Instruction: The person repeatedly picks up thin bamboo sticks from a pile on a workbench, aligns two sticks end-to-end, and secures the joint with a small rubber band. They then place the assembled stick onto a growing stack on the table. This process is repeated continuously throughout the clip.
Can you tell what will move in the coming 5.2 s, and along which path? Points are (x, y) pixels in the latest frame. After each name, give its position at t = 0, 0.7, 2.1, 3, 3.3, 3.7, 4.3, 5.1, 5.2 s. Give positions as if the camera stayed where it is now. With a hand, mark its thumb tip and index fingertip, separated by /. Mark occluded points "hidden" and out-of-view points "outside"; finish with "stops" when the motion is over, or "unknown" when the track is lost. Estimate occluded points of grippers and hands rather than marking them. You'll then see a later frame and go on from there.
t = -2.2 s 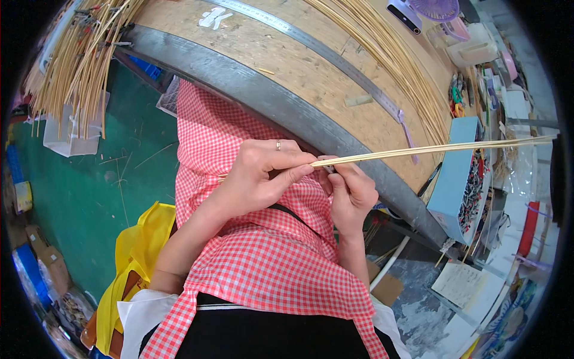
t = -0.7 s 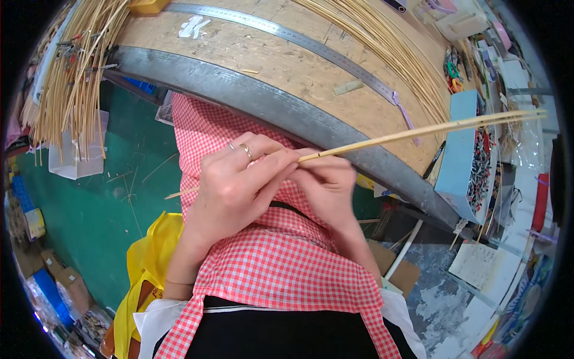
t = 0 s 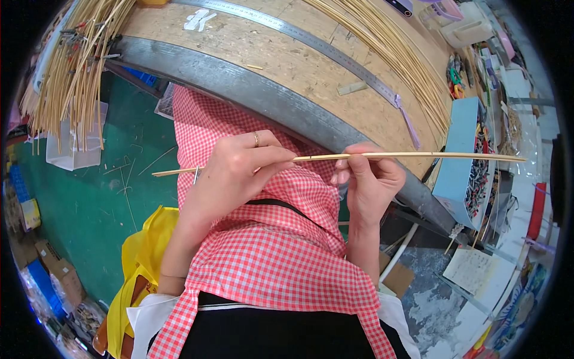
bundle of thin bamboo sticks: (336, 157) (397, 156) (343, 109) (330, 124) (340, 137) (338, 145) (340, 158) (319, 165) (317, 164)
small metal clip: (196, 175) hidden hidden (187, 176) (196, 177) (194, 177) (183, 179) (169, 181) (167, 180)
small metal clip: hidden hidden (474, 173) (331, 148) (305, 155) (309, 155) (284, 176) hidden hidden
left hand: (285, 166)/(291, 154) (279, 162)/(277, 166) (261, 133)/(265, 137) (277, 140)/(279, 138) (289, 148)/(291, 144) (295, 154)/(296, 148) (268, 145)/(277, 128) (286, 168)/(289, 160) (286, 169)/(290, 160)
right hand: (351, 154)/(349, 148) (385, 158)/(387, 146) (478, 166)/(473, 162) (332, 153)/(330, 138) (306, 162)/(301, 146) (307, 163)/(303, 148) (315, 160)/(309, 154) (371, 163)/(365, 157) (366, 163)/(360, 158)

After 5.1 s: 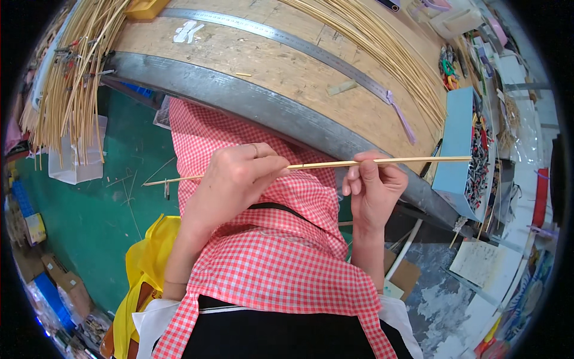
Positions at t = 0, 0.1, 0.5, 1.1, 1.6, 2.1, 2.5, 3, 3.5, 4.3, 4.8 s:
bundle of thin bamboo sticks: (312, 166) (311, 166) (331, 174) (314, 130) (311, 130) (305, 123) (300, 139) (287, 143) (288, 152) (287, 126) (188, 117)
small metal clip: (167, 189) (166, 188) hidden hidden hidden hidden hidden (158, 193) (152, 189) hidden hidden
small metal clip: hidden hidden hidden hidden hidden hidden hidden (308, 155) (305, 156) (448, 181) (218, 131)
left hand: (280, 171)/(283, 163) (281, 172)/(284, 163) (281, 177)/(281, 178) (262, 154)/(261, 158) (261, 152)/(262, 156) (256, 148)/(258, 151) (261, 150)/(266, 149) (274, 145)/(277, 142) (284, 154)/(286, 148) (190, 124)/(195, 102) (164, 123)/(162, 114)
right hand: (364, 161)/(358, 155) (359, 161)/(353, 157) (329, 181)/(327, 170) (457, 176)/(459, 169) (464, 175)/(465, 171) (461, 177)/(460, 171) (488, 186)/(488, 180) (308, 167)/(303, 150) (306, 168)/(302, 151) (467, 175)/(462, 171) (481, 198)/(477, 180)

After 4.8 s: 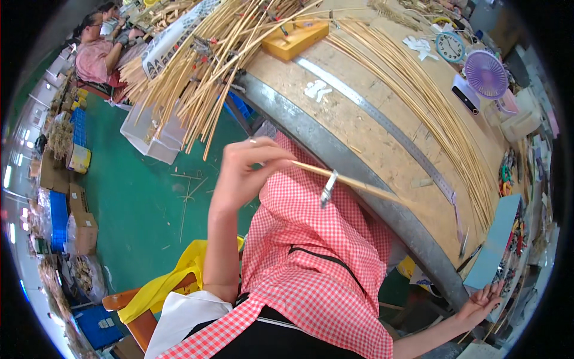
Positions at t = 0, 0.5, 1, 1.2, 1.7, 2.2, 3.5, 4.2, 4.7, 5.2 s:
bundle of thin bamboo sticks: (309, 168) (181, 57) hidden hidden hidden hidden hidden hidden hidden hidden
bundle of thin bamboo sticks: hidden hidden hidden hidden hidden hidden hidden (434, 121) (401, 148) (313, 150)
single thin bamboo stick: hidden hidden hidden hidden hidden hidden (425, 139) (434, 157) stops
left hand: (288, 162)/(289, 155) (159, 62)/(156, 58) (170, 73)/(173, 61) (195, 96)/(199, 82) (251, 141)/(264, 125) (270, 148)/(282, 136) (286, 157)/(299, 147) (297, 163)/(312, 152) (348, 198)/(360, 186) (334, 178)/(342, 172)
right hand: (500, 297)/(502, 281) (488, 278)/(484, 265) (473, 195)/(477, 190) (469, 181)/(476, 178) (456, 149)/(459, 147) (458, 143)/(461, 143) (457, 174)/(459, 177) (472, 193)/(470, 190) (425, 255)/(425, 249) (372, 252)/(370, 246)

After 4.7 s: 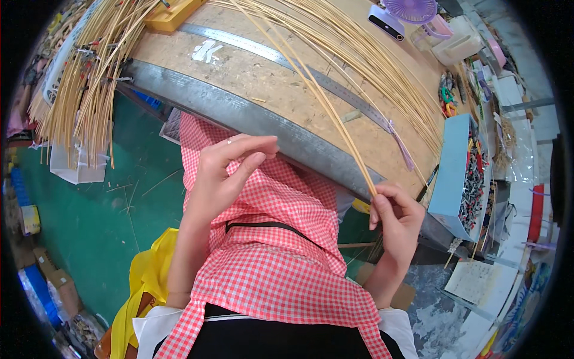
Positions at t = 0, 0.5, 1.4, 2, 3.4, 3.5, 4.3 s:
bundle of thin bamboo sticks: (314, 85) (206, 116) (206, 116) (218, 139) (209, 122) (210, 123) (495, 125)
left hand: (262, 156)/(272, 139) (235, 139)/(246, 130) (234, 136)/(244, 131) (233, 145)/(241, 143) (244, 148)/(250, 145) (244, 148)/(250, 145) (397, 148)/(411, 136)
right hand: (375, 197)/(372, 190) (311, 208)/(307, 202) (318, 208)/(314, 194) (389, 136)/(390, 127) (308, 214)/(308, 203) (306, 215)/(306, 204) (480, 133)/(469, 102)

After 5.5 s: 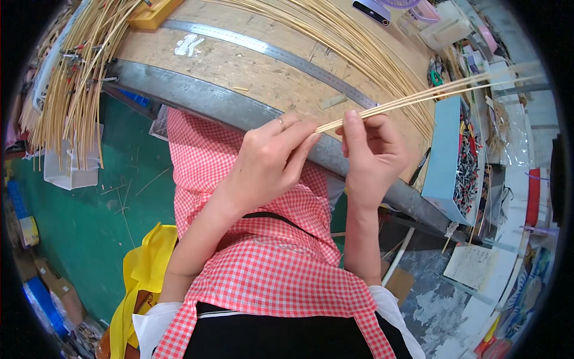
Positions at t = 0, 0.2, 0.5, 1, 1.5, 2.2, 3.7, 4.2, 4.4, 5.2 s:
bundle of thin bamboo sticks: (413, 99) (401, 99) (379, 78) (376, 79) (376, 94) (389, 112) (395, 155) (344, 159) (334, 169) (370, 139)
small metal clip: hidden hidden hidden hidden hidden (329, 152) hidden (200, 184) (200, 191) hidden
left hand: (313, 137)/(319, 126) (292, 144)/(294, 138) (269, 151)/(273, 153) (269, 153)/(273, 155) (264, 153)/(268, 150) (274, 163)/(276, 157) (274, 159)/(282, 134) (286, 172)/(291, 159) (282, 178)/(286, 169) (259, 176)/(262, 175)
right hand: (349, 115)/(349, 120) (389, 126)/(386, 122) (472, 174)/(474, 172) (458, 179)/(460, 178) (475, 177)/(478, 165) (332, 159)/(330, 144) (303, 160)/(299, 153) (320, 173)/(321, 149) (353, 167)/(352, 157) (431, 153)/(430, 143)

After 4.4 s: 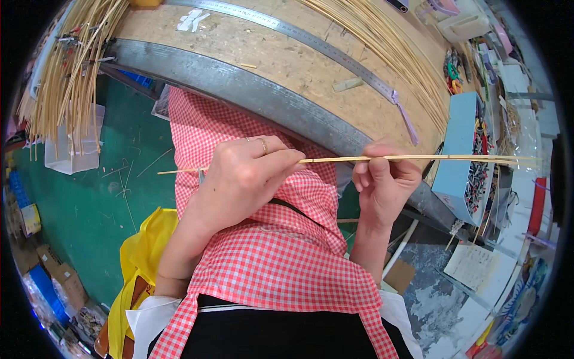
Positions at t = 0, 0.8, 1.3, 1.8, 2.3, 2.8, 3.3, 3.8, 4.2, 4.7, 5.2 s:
bundle of thin bamboo sticks: (350, 159) (388, 128) (360, 92) (362, 112) (339, 125) (334, 139) (351, 146) (355, 156) (355, 159) (364, 160) (354, 162)
small metal clip: (201, 177) hidden hidden hidden (186, 182) (187, 184) hidden hidden hidden hidden (176, 183)
small metal clip: hidden hidden hidden (491, 179) (319, 153) (309, 152) (311, 161) (306, 168) (302, 173) (296, 181) hidden
left hand: (292, 164)/(297, 155) (267, 162)/(270, 160) (256, 143)/(256, 146) (265, 144)/(270, 142) (278, 146)/(279, 140) (287, 152)/(290, 144) (284, 151)/(289, 160) (291, 163)/(298, 168) (291, 170)/(301, 169) (280, 165)/(286, 165) (317, 168)/(329, 151)
right hand: (371, 158)/(371, 147) (449, 150)/(449, 139) (465, 175)/(468, 166) (493, 182)/(498, 174) (322, 159)/(317, 146) (313, 158)/(309, 146) (310, 166)/(304, 151) (308, 169)/(303, 157) (309, 172)/(305, 160) (333, 168)/(332, 157) (293, 171)/(294, 158)

